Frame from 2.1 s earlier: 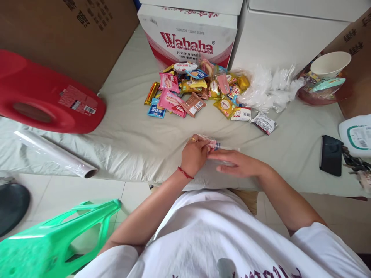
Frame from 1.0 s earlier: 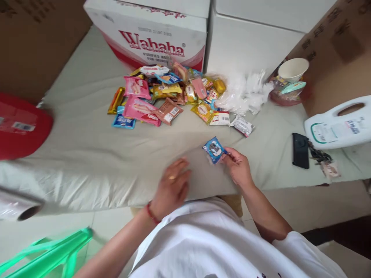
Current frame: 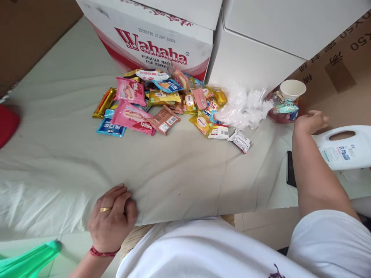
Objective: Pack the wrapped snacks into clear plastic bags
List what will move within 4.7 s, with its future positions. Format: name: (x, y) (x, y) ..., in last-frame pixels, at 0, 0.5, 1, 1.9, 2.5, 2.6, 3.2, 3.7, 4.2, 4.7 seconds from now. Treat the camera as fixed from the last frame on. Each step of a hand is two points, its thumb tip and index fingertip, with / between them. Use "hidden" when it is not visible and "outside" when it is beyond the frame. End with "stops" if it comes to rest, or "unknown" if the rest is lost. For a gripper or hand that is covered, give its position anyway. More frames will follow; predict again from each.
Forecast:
clear plastic wrap sheet: hidden (233, 98) (211, 84) (186, 168) (187, 165) (187, 165) (187, 171) (187, 180) (189, 166) (193, 167)
left hand: (128, 199)/(133, 196) (129, 200)/(133, 197) (122, 210)/(120, 207) (181, 173)/(185, 165) (186, 173)/(187, 173) (185, 171)/(185, 173) (165, 169)/(162, 170) (174, 168)/(169, 168) (196, 190)/(195, 187) (184, 177)/(184, 178)
right hand: (307, 115)/(304, 107) (234, 94)/(229, 92) (215, 87)/(219, 92) (185, 169)/(187, 172) (181, 177)/(185, 174) (183, 175)/(186, 174) (214, 156)/(204, 159) (196, 176)/(198, 177) (197, 169)/(200, 169) (204, 163)/(202, 167)

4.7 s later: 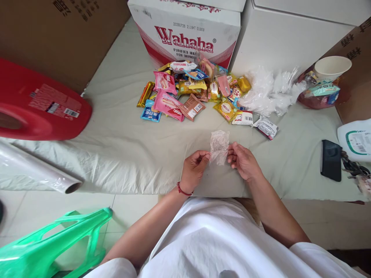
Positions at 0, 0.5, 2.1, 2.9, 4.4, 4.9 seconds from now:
clear plastic wrap sheet: (219, 148) (213, 149) (218, 155) (222, 150) (222, 159) (216, 164)
left hand: (212, 155)/(211, 157) (196, 148)/(194, 144) (205, 161)/(199, 160) (186, 148)/(183, 153) (188, 147)/(186, 153) (193, 156)/(188, 156)
right hand: (231, 143)/(227, 149) (227, 154)/(224, 148) (207, 165)/(209, 166) (259, 151)/(260, 141) (255, 145)/(254, 144) (230, 142)/(225, 141)

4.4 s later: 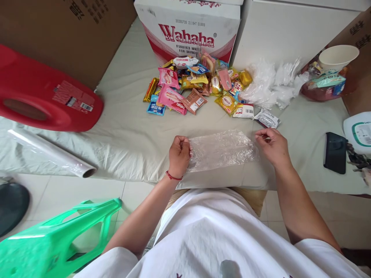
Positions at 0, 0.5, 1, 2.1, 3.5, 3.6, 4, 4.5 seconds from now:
clear plastic wrap sheet: (223, 149) (217, 154) (213, 158) (211, 147) (215, 148) (215, 148) (208, 149) (214, 155)
left hand: (190, 138)/(188, 143) (194, 146)/(189, 146) (191, 150)/(187, 150) (198, 136)/(196, 141) (191, 139)/(188, 141) (192, 140)/(186, 142) (209, 148)/(202, 160) (185, 157)/(182, 165)
right hand: (255, 136)/(254, 136) (230, 134)/(225, 133) (219, 140)/(217, 140) (226, 152)/(222, 154) (233, 160)/(237, 166) (231, 160)/(235, 166) (222, 162)/(224, 166) (247, 162)/(249, 166)

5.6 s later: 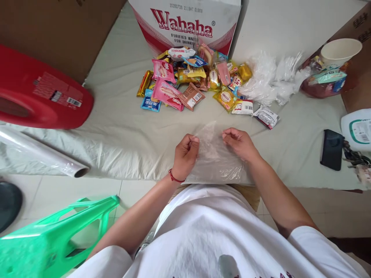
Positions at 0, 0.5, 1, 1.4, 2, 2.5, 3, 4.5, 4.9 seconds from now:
clear plastic wrap sheet: (216, 153) (204, 150) (216, 146) (209, 143) (206, 147) (203, 149) stops
pink wafer packet: (168, 94) (168, 94) (168, 94) (168, 94) (168, 94) (168, 94) (168, 96) (202, 136) (203, 140)
left hand: (199, 137)/(196, 145) (165, 131)/(163, 133) (195, 135)/(193, 123) (189, 135)/(185, 121) (183, 133)/(179, 119) (183, 133)/(180, 119) (183, 133)/(181, 119) (182, 132)/(178, 118) unknown
right hand: (222, 134)/(223, 133) (237, 125)/(239, 128) (248, 117)/(247, 120) (230, 169)/(231, 148) (207, 121)/(205, 124) (184, 76)/(184, 78) (170, 110)/(173, 87) (200, 139)/(197, 126) (159, 77)/(159, 70)

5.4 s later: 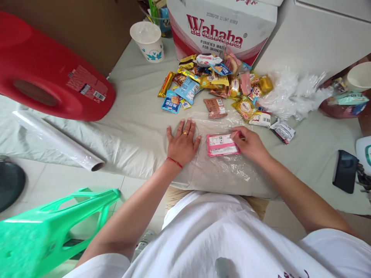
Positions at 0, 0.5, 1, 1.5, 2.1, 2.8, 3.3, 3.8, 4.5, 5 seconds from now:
clear plastic wrap sheet: (225, 158) (225, 158) (226, 154) (222, 144) (216, 139) (219, 141) (217, 143) (229, 145) (227, 144) (224, 147)
left hand: (199, 137)/(196, 122) (199, 137)/(195, 122) (198, 136)/(195, 122) (195, 134)/(194, 121) (209, 162)/(201, 149) (203, 150)/(199, 142) (211, 163)/(221, 159) (213, 146)/(222, 133) (217, 142)/(218, 137) (216, 143)/(217, 143)
right hand: (231, 133)/(230, 130) (217, 153)/(214, 134) (222, 180)/(223, 165) (225, 154)/(216, 151) (209, 132)/(210, 133) (211, 133)/(212, 136) (210, 133)/(211, 136) (219, 132)/(216, 135) (222, 125)/(222, 118) (223, 138)/(214, 136)

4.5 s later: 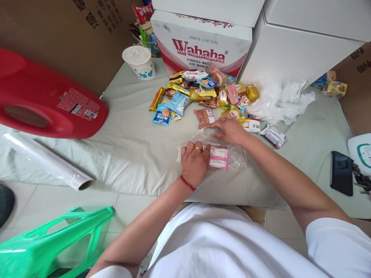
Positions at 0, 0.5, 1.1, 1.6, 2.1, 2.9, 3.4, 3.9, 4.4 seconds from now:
clear plastic wrap sheet: (219, 153) (215, 156) (211, 156) (207, 155) (209, 158) (228, 158) (229, 158) (231, 155) (224, 156)
left hand: (208, 151)/(210, 146) (208, 153)/(209, 152) (198, 147)/(202, 124) (168, 133)/(169, 139) (188, 157)/(181, 156) (209, 156)/(213, 154) (210, 155)/(213, 155) (210, 155)/(213, 154) (213, 156)/(203, 148)
right hand: (213, 134)/(212, 127) (213, 147)/(204, 146) (218, 166)/(201, 163) (217, 166)/(201, 163) (210, 174)/(202, 169) (251, 153)/(250, 154) (254, 161)/(251, 156) (257, 156)/(256, 158) (241, 153)/(241, 155)

